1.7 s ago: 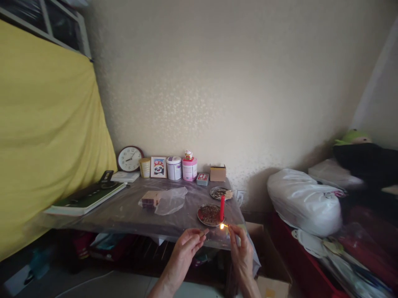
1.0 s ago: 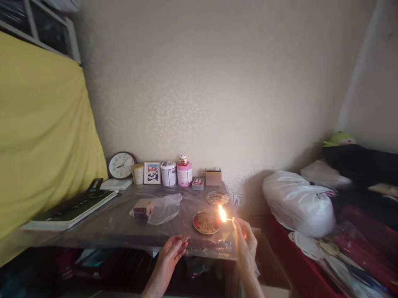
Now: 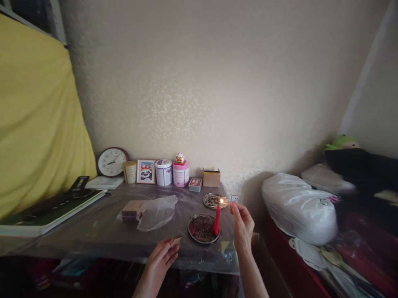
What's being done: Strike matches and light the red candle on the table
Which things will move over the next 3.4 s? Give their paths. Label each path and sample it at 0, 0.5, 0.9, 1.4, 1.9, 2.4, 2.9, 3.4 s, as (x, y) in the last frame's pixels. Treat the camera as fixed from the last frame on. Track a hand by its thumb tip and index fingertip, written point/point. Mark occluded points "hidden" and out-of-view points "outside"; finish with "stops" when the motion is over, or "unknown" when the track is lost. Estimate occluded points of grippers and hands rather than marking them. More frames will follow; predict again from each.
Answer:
wooden matchstick: (227, 204) (225, 207) (224, 207) (224, 207) (224, 207) (225, 207) (235, 207) (239, 211)
right hand: (233, 205)/(232, 207) (231, 208)/(232, 208) (230, 209)/(230, 210) (229, 209)/(230, 210) (229, 209)/(229, 210) (231, 209)/(232, 209) (241, 210)/(240, 213) (245, 215)/(246, 217)

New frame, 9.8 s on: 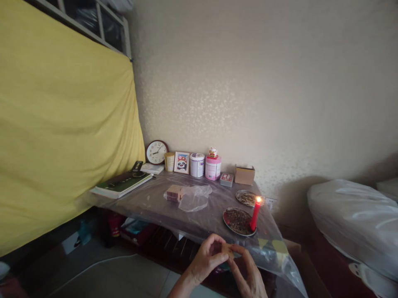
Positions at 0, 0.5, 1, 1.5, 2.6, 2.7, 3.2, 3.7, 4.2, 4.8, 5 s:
left hand: (228, 256)/(226, 246) (229, 256)/(227, 246) (229, 256)/(227, 246) (229, 256)/(227, 246) (230, 260)/(229, 247) (230, 261)/(229, 247) (230, 260)/(229, 246) (219, 240)/(223, 242) (225, 250)/(227, 248) (221, 242)/(229, 245) (221, 242)/(228, 243)

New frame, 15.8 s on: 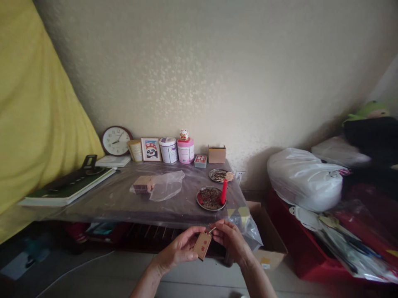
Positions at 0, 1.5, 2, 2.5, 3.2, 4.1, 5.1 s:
small brown matchbox: (202, 244) (199, 228) (200, 228) (199, 229) (197, 227) stops
wooden matchstick: (212, 229) (206, 226) (206, 226) (206, 227) hidden (202, 227) (203, 228)
left hand: (196, 257)/(204, 230) (197, 237)/(200, 219) (198, 238)/(199, 220) (197, 234)/(199, 222) stops
right hand: (216, 223)/(217, 226) (207, 229)/(206, 228) (207, 229)/(206, 230) (207, 229)/(205, 229) (204, 231)/(203, 230) stops

